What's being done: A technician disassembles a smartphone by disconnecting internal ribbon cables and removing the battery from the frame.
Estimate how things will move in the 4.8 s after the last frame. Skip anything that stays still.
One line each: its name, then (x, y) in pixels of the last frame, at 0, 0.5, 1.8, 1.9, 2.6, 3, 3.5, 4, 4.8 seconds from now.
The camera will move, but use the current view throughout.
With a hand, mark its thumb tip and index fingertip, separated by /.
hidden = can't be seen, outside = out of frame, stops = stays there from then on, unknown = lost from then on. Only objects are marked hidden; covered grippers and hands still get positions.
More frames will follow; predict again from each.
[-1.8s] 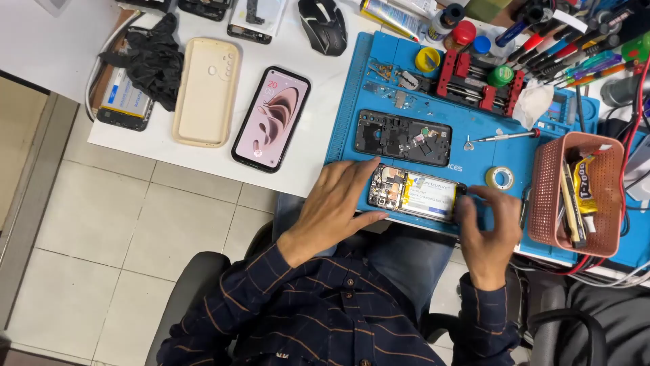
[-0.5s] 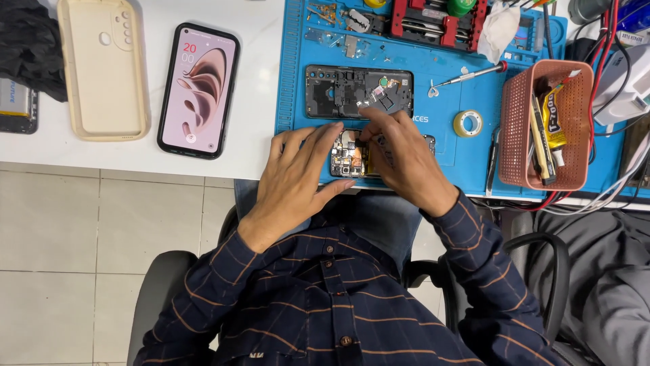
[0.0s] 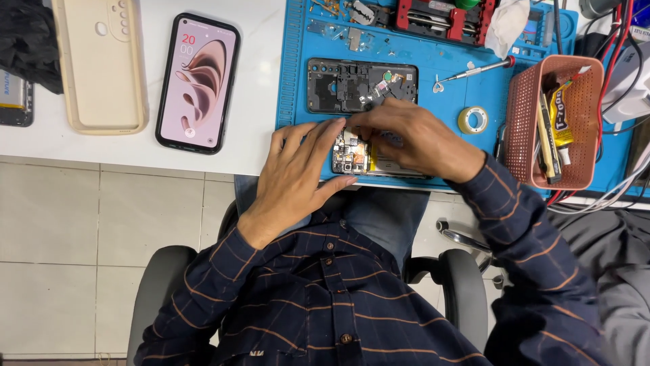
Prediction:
opened smartphone with exposed battery: (380, 153) (384, 154) (404, 168) (412, 209) (419, 234) (421, 231) (447, 275) (444, 277) (404, 216)
left hand: (355, 177)/(344, 121) (355, 177)/(343, 119) (381, 230)/(343, 159) (391, 249)/(359, 173) (398, 263)/(369, 199) (399, 261)/(377, 208) (391, 272)/(413, 256) (377, 256)/(410, 262) (389, 246)/(379, 200)
right hand: (376, 141)/(348, 128) (375, 145)/(359, 144) (408, 196)/(409, 169) (412, 236)/(416, 201) (451, 230)/(525, 239) (446, 223)/(497, 241) (465, 280)/(509, 246) (474, 294)/(495, 254) (429, 210)/(454, 211)

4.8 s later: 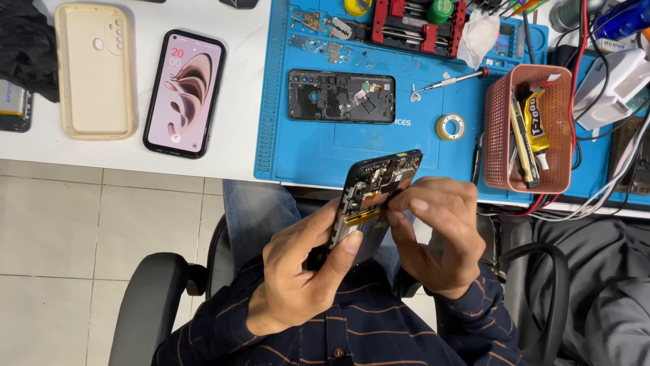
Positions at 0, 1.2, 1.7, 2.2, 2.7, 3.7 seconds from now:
opened smartphone with exposed battery: (371, 211) (371, 236) (363, 224) (369, 210) (368, 198) (344, 195)
left hand: (355, 240)/(346, 196) (351, 254)/(350, 203) (346, 247)/(340, 192) (353, 223)/(314, 162) (372, 207)/(374, 189) (364, 211)/(360, 209)
right hand: (398, 207)/(415, 204) (410, 234)/(445, 180) (396, 239)/(393, 215) (395, 225)/(395, 204) (384, 220)/(389, 195) (362, 222)/(369, 203)

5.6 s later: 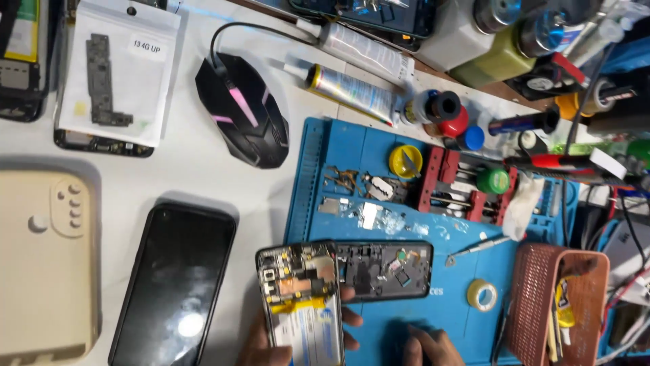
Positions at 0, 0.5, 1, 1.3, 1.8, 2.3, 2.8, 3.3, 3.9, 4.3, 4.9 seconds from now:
opened smartphone with exposed battery: (302, 310) (309, 317) (315, 323) (320, 327) outside outside outside outside outside outside outside

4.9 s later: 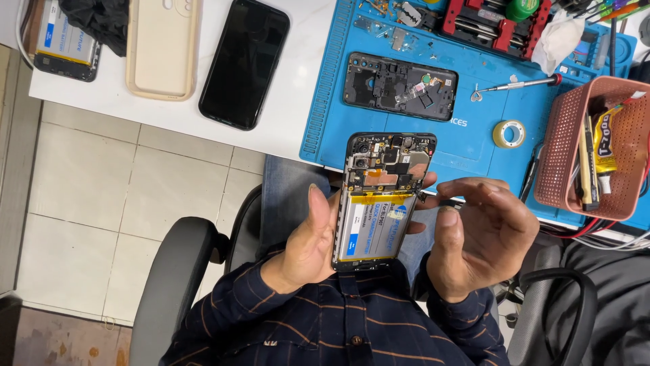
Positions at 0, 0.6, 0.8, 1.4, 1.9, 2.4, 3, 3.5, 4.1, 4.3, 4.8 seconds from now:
opened smartphone with exposed battery: (381, 202) (382, 214) (386, 225) (390, 220) (399, 205) (357, 162) (334, 158) (339, 167) (374, 187) (370, 184) (341, 169)
left hand: (314, 190)/(413, 170) (308, 211)/(386, 190) (302, 219)/(395, 202) (297, 216)/(401, 189) (316, 195)/(405, 176) (290, 144)/(374, 115) (271, 153)/(348, 111) (292, 152)/(362, 123) (334, 177)/(383, 162) (324, 163)/(401, 143) (291, 155)/(369, 139)
right hand: (453, 211)/(489, 196) (438, 216)/(489, 195) (447, 226)/(489, 199) (452, 204)/(480, 176) (453, 182)/(477, 159) (443, 217)/(463, 189) (396, 248)/(409, 228) (416, 194)/(422, 182) (407, 190)/(436, 176) (426, 190)/(464, 185) (401, 195)/(416, 177)

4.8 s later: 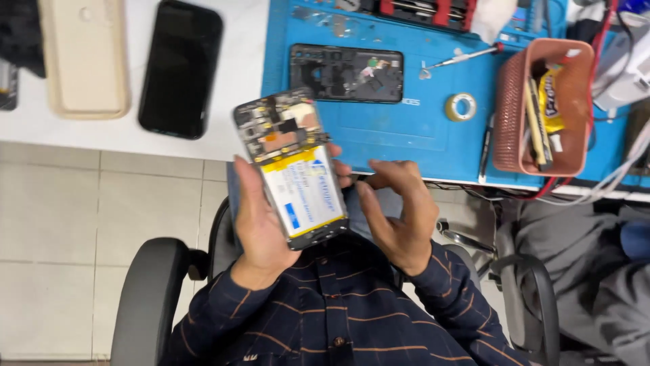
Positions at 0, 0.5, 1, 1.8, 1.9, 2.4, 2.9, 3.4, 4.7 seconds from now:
crumpled white tissue: (491, 18) (491, 18) (491, 18) outside (563, 68) (543, 126) stops
silver precision screwdriver with red cap: (465, 58) (467, 56) (459, 79) (466, 92) stops
left hand: (236, 161)/(318, 133) (248, 157)/(313, 126) (252, 155)/(309, 125) (257, 150)/(299, 121) (263, 148)/(305, 119) (270, 157)/(312, 130) (264, 170)/(293, 138) (274, 165)/(302, 136) (282, 169)/(309, 139)
right hand: (361, 186)/(372, 166) (476, 77)/(465, 53) (462, 75)/(473, 85) (629, 53)/(629, 34) (574, 94)/(572, 96) (573, 71)/(586, 59) (520, 1)/(510, 2) (499, 12)/outside (529, 6)/(508, 8)

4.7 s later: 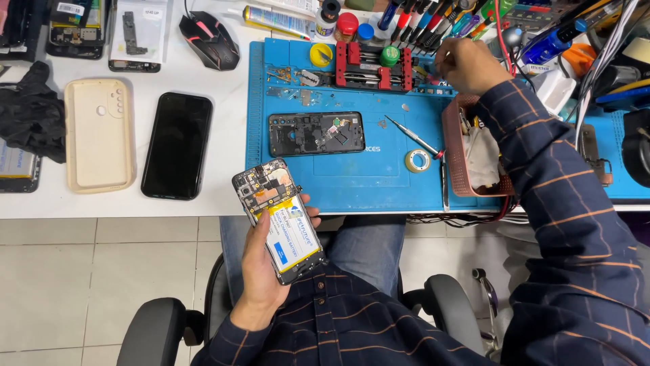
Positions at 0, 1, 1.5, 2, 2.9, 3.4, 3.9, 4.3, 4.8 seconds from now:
opened smartphone with exposed battery: (280, 220) (274, 224) (273, 223) (266, 228) (292, 201) (311, 195) (312, 193) (311, 205) (297, 207)
small black pry pick: hidden hidden (449, 65) (448, 68) (371, 223) (362, 201) (361, 195) (348, 197) (323, 201)
left hand: (264, 214)/(288, 188) (258, 219)/(281, 189) (258, 219)/(282, 190) (250, 224)/(274, 193) (250, 183)/(307, 165) (263, 184)/(334, 166) (271, 198)/(321, 165) (281, 229)/(316, 187) (276, 233)/(299, 195)
right hand: (454, 68)/(438, 71) (458, 66)/(449, 63) (460, 52)/(458, 51) (457, 63)/(450, 60) (380, 230)/(381, 225) (366, 205)/(374, 205) (364, 198)/(372, 197) (354, 203)/(357, 204) (326, 208)/(330, 210)

